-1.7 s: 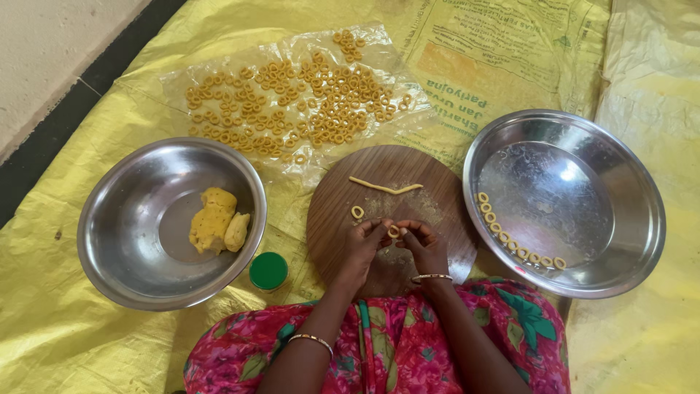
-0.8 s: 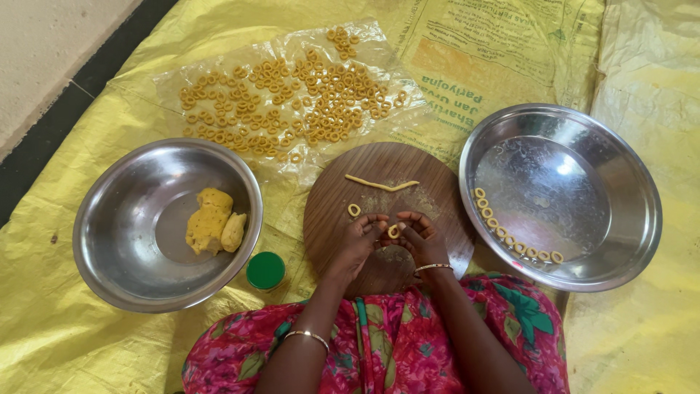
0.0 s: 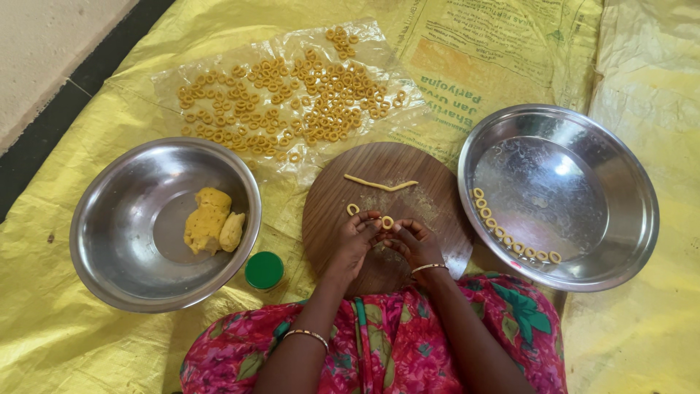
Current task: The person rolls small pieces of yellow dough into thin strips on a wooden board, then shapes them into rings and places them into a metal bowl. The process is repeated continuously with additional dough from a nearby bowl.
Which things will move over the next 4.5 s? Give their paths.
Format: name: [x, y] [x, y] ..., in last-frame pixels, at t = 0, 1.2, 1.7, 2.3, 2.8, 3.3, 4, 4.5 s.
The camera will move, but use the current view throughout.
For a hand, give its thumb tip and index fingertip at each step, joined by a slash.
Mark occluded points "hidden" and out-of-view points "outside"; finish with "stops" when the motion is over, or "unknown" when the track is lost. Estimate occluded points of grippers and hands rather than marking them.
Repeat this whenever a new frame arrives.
small yellow dough ring: [387, 222] [374, 215] [382, 219] [382, 222] [487, 190] [482, 192] [483, 201] [483, 201]
left hand: [378, 222]/[377, 216] [369, 216]/[369, 211] [375, 220]/[373, 214] [376, 223]/[374, 217] [369, 227]/[371, 224] [375, 223]/[378, 219] [362, 220]/[360, 216] [364, 220]/[364, 217]
right hand: [397, 226]/[393, 224] [469, 220]/[476, 214] [394, 223]/[388, 216] [388, 221]/[385, 220] [487, 185]/[492, 183] [485, 189]/[488, 186] [446, 198]/[438, 191] [382, 225]/[386, 220]

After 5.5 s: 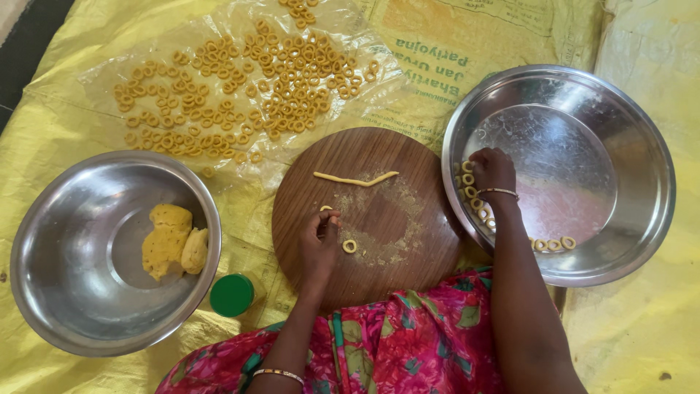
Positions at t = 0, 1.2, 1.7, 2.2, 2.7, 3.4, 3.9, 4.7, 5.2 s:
small yellow dough ring: [350, 246] [350, 244] [416, 160] [471, 154] stops
small yellow dough ring: [335, 233] [335, 233] [335, 233] [335, 233] [335, 233] [339, 231] [468, 147] [474, 145] [477, 143]
left hand: [334, 219]/[338, 214] [327, 213]/[329, 208] [322, 216]/[324, 211] [331, 219]/[331, 211] [331, 218]/[332, 212] [324, 210]/[323, 202] [296, 229]/[296, 222] [320, 219]/[319, 210] [322, 217]/[321, 207]
right hand: [478, 161]/[473, 160] [352, 241]/[354, 237] [435, 163]/[433, 156] [474, 153]/[479, 152] [486, 153]/[482, 149] [343, 230]/[346, 221] [472, 140]/[479, 142] [486, 142]/[488, 142] [487, 139]/[488, 140]

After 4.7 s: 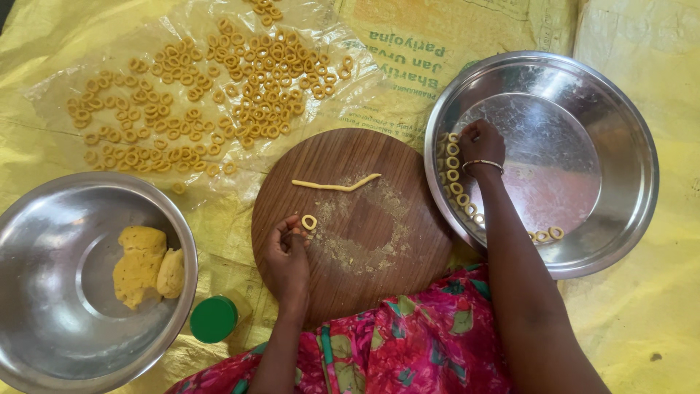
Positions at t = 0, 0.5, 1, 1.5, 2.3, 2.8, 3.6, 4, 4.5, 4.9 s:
wide shallow steel bowl: [541, 164] [541, 164] [541, 164] [541, 164] [534, 167] [525, 182] [540, 167] stops
small yellow dough ring: [453, 138] [456, 136] [456, 135] [456, 135] [457, 168] [457, 193] stops
small yellow dough ring: [310, 222] [310, 222] [310, 222] [310, 222] [310, 222] [310, 222] [380, 160] [458, 174] stops
left hand: [298, 227]/[297, 217] [300, 225]/[299, 214] [303, 224]/[302, 214] [301, 224]/[301, 214] [300, 220]/[299, 211] [292, 217]/[291, 207] [281, 219]/[285, 206] [292, 216]/[292, 205] stops
right hand: [465, 135]/[466, 134] [466, 132]/[467, 132] [465, 134]/[465, 131] [464, 133]/[464, 130] [421, 146]/[440, 139] [442, 227]/[456, 204] [392, 155]/[400, 151] [462, 172]/[470, 168] stops

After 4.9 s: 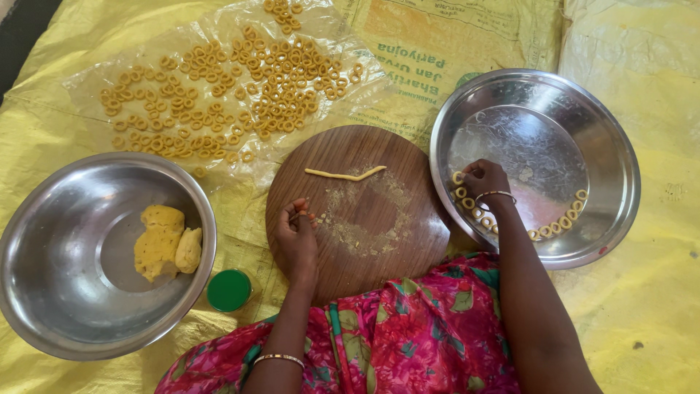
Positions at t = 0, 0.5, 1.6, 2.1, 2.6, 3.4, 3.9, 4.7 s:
thin yellow dough strip: [346, 176] [346, 176] [344, 177] [373, 188] [374, 166] [362, 183] [358, 188] [375, 183]
right hand: [462, 176]/[467, 175] [461, 178]/[464, 175] [358, 178]/[355, 171] [405, 188]/[402, 171] [365, 183]/[385, 150] [342, 184]/[340, 175] [371, 213]/[376, 183] [401, 179]/[400, 173]

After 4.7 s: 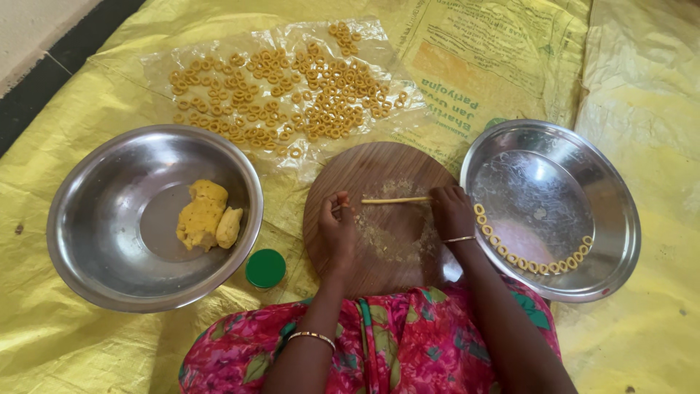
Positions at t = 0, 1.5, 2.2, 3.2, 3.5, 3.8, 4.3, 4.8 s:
thin yellow dough strip: [407, 200] [403, 203] [394, 193] [383, 201] [379, 202] [376, 192] [377, 198] [375, 202]
left hand: [345, 203]/[345, 196] [349, 202]/[347, 194] [343, 200]/[334, 190] [332, 196]/[321, 183] [330, 195]/[321, 182] [328, 194]/[317, 180] [321, 193]/[309, 180] [322, 193]/[308, 181]
right hand: [432, 200]/[432, 194] [373, 237]/[384, 204] [354, 212]/[365, 183] [344, 227]/[346, 198] [339, 240]/[339, 209] [334, 220]/[333, 195] [330, 225]/[329, 196] [331, 229]/[329, 199]

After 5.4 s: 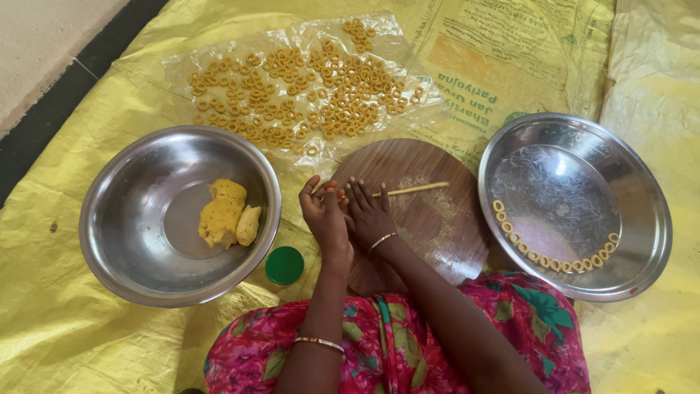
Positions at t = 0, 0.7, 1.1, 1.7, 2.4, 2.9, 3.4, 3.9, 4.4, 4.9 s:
thin yellow dough strip: [386, 194] [386, 192] [389, 207] [386, 210] [387, 197] [389, 197] [395, 197] [398, 197] [400, 196] [406, 209]
left hand: [331, 189]/[317, 175] [332, 188]/[318, 175] [335, 186]/[324, 174] [336, 188]/[324, 176] [336, 189]/[326, 178] [338, 192]/[327, 178] [340, 192]/[330, 179] [340, 196]/[332, 180] [339, 195]/[334, 181] [366, 218]/[364, 204]
right hand: [345, 216]/[349, 187] [348, 212]/[356, 183] [360, 237]/[372, 204] [362, 237]/[374, 206] [376, 214]/[389, 183] [384, 214]/[396, 184] [391, 215]/[406, 184] [398, 214]/[416, 182] [409, 217]/[426, 183] [453, 216]/[450, 203]

